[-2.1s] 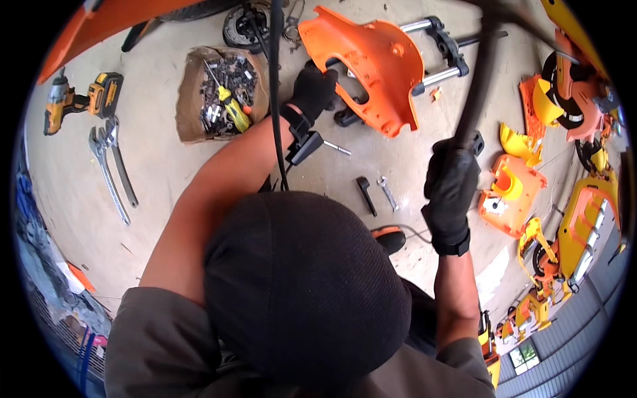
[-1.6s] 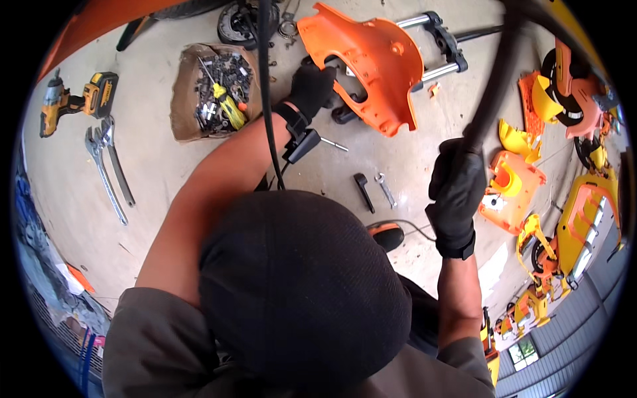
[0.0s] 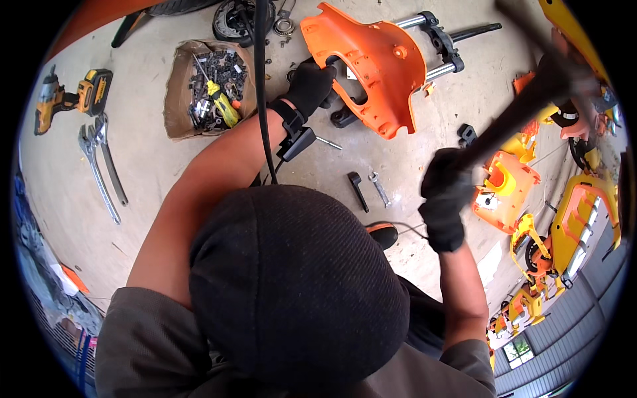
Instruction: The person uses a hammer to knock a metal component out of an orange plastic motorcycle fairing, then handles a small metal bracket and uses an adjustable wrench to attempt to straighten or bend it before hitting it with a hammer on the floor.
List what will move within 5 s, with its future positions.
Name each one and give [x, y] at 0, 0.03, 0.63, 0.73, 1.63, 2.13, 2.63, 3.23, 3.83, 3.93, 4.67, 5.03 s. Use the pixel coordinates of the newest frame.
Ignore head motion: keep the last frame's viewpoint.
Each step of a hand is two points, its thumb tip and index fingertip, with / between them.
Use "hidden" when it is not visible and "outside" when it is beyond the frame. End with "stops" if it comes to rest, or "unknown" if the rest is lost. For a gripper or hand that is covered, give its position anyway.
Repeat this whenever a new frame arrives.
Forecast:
metal hammer: [516, 113] [472, 105] [401, 97] [427, 83] [417, 102] [425, 110] [426, 110] [400, 119] [413, 114] [400, 117] [390, 116] [395, 124]
orange plastic fairing with oval opening: [369, 66] [371, 66] [374, 67] [365, 65] [366, 72] [370, 72] [373, 68] [374, 80] [374, 65] [373, 72] [362, 85] [366, 86]
left hand: [336, 69]/[335, 74] [337, 68]/[336, 74] [334, 59]/[335, 67] [332, 72]/[333, 79] [336, 72]/[334, 80] [339, 72]/[336, 83] [348, 68]/[336, 87] [337, 45]/[348, 21] [329, 25]/[323, 26] [327, 26]/[323, 26] [322, 28]/[332, 24] [337, 28]/[331, 26]
right hand: [437, 158]/[430, 159] [423, 158]/[423, 160] [412, 149]/[412, 155] [431, 146]/[422, 158] [423, 150]/[420, 153] [428, 148]/[425, 156] [428, 148]/[425, 155] [413, 163]/[417, 172] [417, 162]/[419, 164] [412, 162]/[418, 165] [414, 164]/[416, 168] [408, 167]/[410, 172]

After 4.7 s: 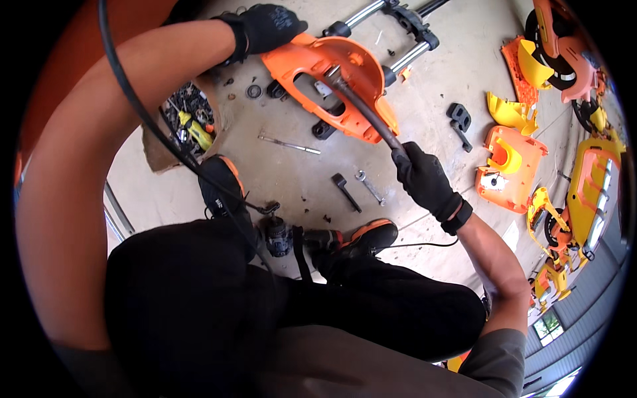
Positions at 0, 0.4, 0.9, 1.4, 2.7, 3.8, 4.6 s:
metal hammer: [365, 110] [375, 117] [382, 117] [371, 127] [374, 134] [447, 100] [429, 152]
orange plastic fairing with oval opening: [336, 82] [339, 82] [343, 87] [345, 88] [345, 90] [348, 95] [338, 20]
left hand: [283, 33]/[293, 26] [296, 29]/[291, 28] [322, 48]/[304, 38] [323, 54]/[298, 39] [305, 39]/[296, 37] [311, 35]/[308, 33] [297, 17]/[288, 20]
right hand: [398, 158]/[401, 161] [394, 161]/[399, 166] [400, 163]/[404, 170] [395, 174]/[400, 174] [404, 182]/[409, 183] [442, 171]/[425, 169] [409, 180]/[406, 183]

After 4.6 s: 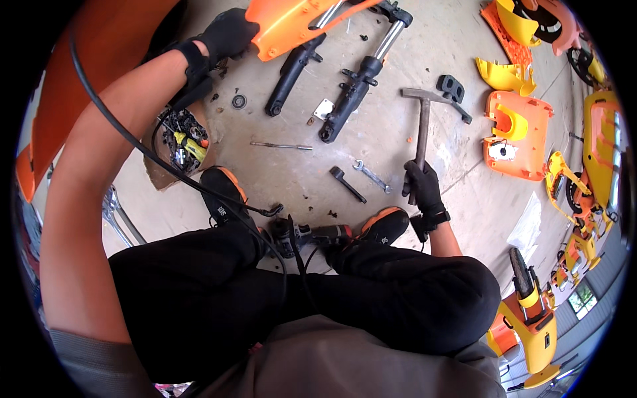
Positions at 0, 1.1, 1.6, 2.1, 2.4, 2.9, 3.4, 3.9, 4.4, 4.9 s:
metal hammer: [424, 129] [422, 182] stops
orange plastic fairing with oval opening: [294, 20] [251, 28] stops
small metal bracket plate with bolt: [323, 109] hidden [304, 110] [312, 122] [322, 134] [323, 143] [367, 166] outside outside outside
left hand: [258, 28]/[252, 33] [318, 111]/[320, 101] [295, 103]/[301, 98] [301, 130]/[316, 116] [308, 137]/[326, 127] [314, 139]/[332, 130] [204, 146]/[213, 135] outside outside outside
right hand: [408, 162]/[407, 166] [406, 157]/[416, 150] [422, 145]/[425, 145] [322, 140]/[333, 132] [329, 144]/[338, 139] [331, 155]/[333, 149] [376, 174]/[383, 176] outside outside outside

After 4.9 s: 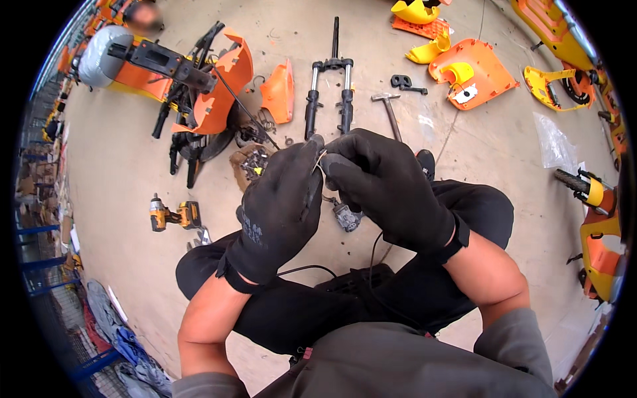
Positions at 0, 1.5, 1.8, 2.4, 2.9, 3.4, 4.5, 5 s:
small metal bracket plate with bolt: [320, 161] [317, 158] [316, 157] [307, 160] [313, 165] [313, 168] hidden hidden
left hand: [311, 178]/[318, 137] [308, 175]/[311, 142] [308, 177]/[310, 141] [303, 164]/[314, 158] [298, 158]/[307, 163] [303, 169]/[305, 160] [336, 169]/[336, 154] [249, 162]/[231, 159]
right hand: [331, 168]/[333, 167] [323, 164]/[321, 157] [322, 163]/[318, 155] [318, 168]/[319, 151] [323, 166]/[325, 164] [320, 169]/[328, 173] [353, 180]/[345, 170] [353, 146]/[350, 141]

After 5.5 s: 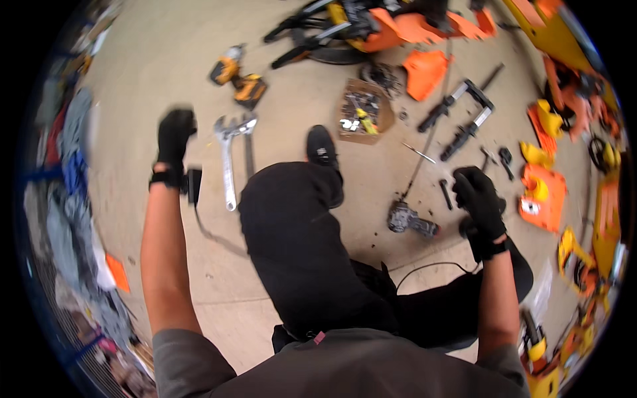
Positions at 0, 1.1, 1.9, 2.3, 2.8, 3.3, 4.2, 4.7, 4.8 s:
adjustable wrench with dark handle: [249, 147] [262, 145] [535, 121] [567, 233] [567, 232] [555, 232] [555, 229] [545, 227] [547, 228]
left hand: [190, 126]/[191, 120] [263, 156]/[265, 161] [439, 208]/[418, 145] [472, 248]/[476, 232] [461, 239]/[464, 228] [504, 167]/[508, 146] [504, 165]/[513, 146] [497, 166]/[500, 145] [497, 169]/[500, 148]
right hand: [458, 177]/[455, 177] [434, 202]/[436, 203] [517, 183]/[479, 162] [559, 199]/[549, 181] [541, 194]/[528, 182] [516, 198]/[503, 191] [495, 220]/[486, 210] [484, 218]/[480, 205] [489, 216]/[481, 201]

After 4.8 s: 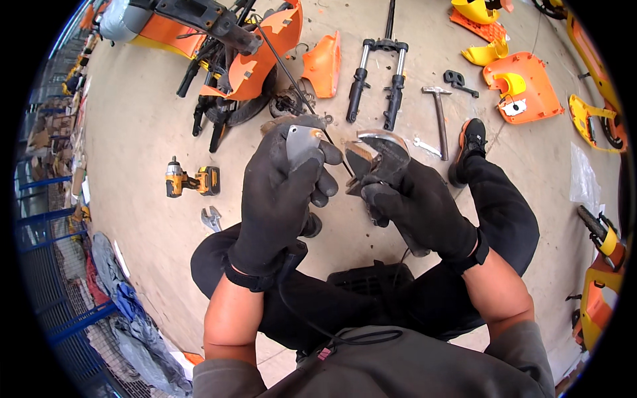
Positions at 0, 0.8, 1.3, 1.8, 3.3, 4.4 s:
small metal bracket plate with bolt: [303, 142] [307, 145] [316, 145] [317, 149] [319, 151] [323, 150]
adjustable wrench with dark handle: [390, 187] [371, 204] stops
left hand: [311, 159]/[316, 128] [315, 163]/[323, 140] [318, 163]/[324, 138] [321, 168]/[331, 144] [322, 163]/[334, 140] [320, 158]/[333, 146]
right hand: [370, 194]/[364, 180] [361, 190]/[352, 188] [355, 205]/[345, 200] [360, 203]/[348, 197] [359, 206]/[344, 199] [356, 201]/[347, 200]

